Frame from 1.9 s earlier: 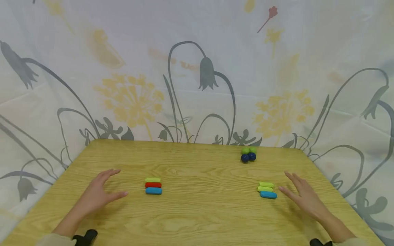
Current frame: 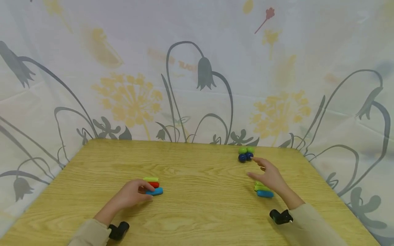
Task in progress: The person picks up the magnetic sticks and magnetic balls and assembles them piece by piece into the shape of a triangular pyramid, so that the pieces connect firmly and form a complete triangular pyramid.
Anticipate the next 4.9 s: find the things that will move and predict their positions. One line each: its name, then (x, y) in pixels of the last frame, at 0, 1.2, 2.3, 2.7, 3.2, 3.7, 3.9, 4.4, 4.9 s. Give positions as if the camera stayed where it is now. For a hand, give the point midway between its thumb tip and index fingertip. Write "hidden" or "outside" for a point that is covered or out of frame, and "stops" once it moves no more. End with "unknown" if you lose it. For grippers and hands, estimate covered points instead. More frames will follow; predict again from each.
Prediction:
light blue magnetic stick: (155, 192) (172, 206) (189, 197) (192, 195) (196, 195) (197, 200) (194, 207) stops
dark blue magnetic ball: (243, 158) (243, 158) (231, 170) (225, 178) (216, 188) (207, 194) (204, 196) stops
left hand: (157, 195) (173, 206) (191, 197) (194, 195) (197, 196) (199, 199) (202, 197) (206, 196) (205, 196)
right hand: (250, 165) (242, 156) (231, 170) (225, 177) (216, 187) (208, 194) (205, 195) (218, 195) (236, 195)

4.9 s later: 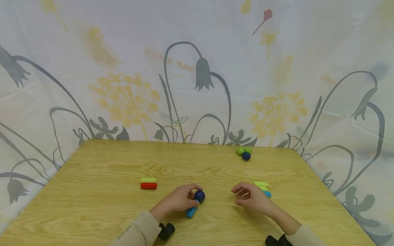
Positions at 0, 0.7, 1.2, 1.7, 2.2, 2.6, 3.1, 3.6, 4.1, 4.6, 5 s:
light blue magnetic stick: (193, 210) (192, 209) (192, 209) (193, 210) (194, 211) (194, 212) (194, 212) (195, 212) (195, 212) (199, 215) (201, 215)
light blue magnetic stick: (267, 194) (267, 194) (262, 194) (261, 196) (257, 198) (247, 198) (235, 197) (224, 196) (213, 198) (209, 197) (207, 196)
right hand: (234, 195) (251, 194) (261, 194) (263, 197) (259, 199) (249, 197) (236, 196) (226, 195) (216, 196) (213, 193) (213, 188)

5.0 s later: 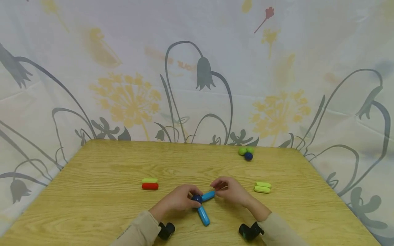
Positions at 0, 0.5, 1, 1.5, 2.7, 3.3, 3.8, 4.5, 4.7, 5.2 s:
light blue magnetic stick: (203, 216) (203, 215) (203, 214) (202, 214) (204, 214) (204, 214) (204, 214) (204, 210) stops
dark blue magnetic ball: (249, 156) (249, 156) (249, 156) (247, 155) (230, 174) (219, 186) (215, 190) (214, 191) (213, 190) (211, 187)
left hand: (204, 199) (202, 200) (201, 199) (203, 203) (199, 205) stops
right hand: (215, 188) (223, 174) (233, 163) (247, 155) (229, 172) (219, 184) (214, 188) (222, 189) (227, 189) (238, 188)

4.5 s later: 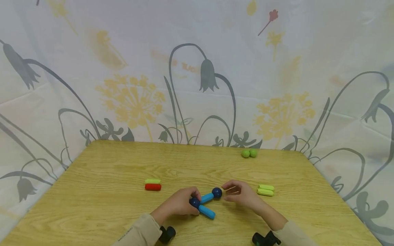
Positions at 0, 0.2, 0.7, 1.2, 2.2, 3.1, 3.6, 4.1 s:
dark blue magnetic ball: (217, 193) (216, 191) (213, 189) (212, 188) (207, 185) stops
yellow-green magnetic stick: (265, 192) (265, 192) (265, 192) (265, 192) (265, 193) (254, 199) (240, 199) (227, 196)
right hand: (224, 191) (229, 191) (241, 190) (251, 191) (264, 192) (254, 198) (239, 197) (227, 194)

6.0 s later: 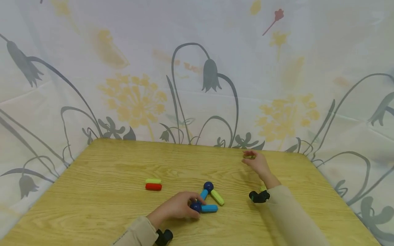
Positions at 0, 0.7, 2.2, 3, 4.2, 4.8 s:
green magnetic ball: (247, 155) (247, 159) (233, 206) (226, 213) stops
right hand: (244, 155) (246, 155) (232, 205) (227, 211) (224, 201) (239, 195)

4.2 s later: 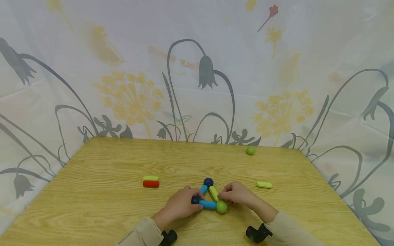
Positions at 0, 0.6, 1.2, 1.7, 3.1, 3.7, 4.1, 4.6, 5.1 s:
yellow-green magnetic stick: (264, 184) (264, 184) (264, 184) (264, 184) (239, 191) (228, 190) (220, 194) stops
left hand: (205, 204) (205, 204) (202, 206) (201, 206) (201, 206) (202, 206) (202, 205) (184, 190) (156, 186)
right hand: (221, 197) (236, 190) (255, 190) (266, 187) (239, 192) (228, 190) (219, 196) (219, 199) (218, 200)

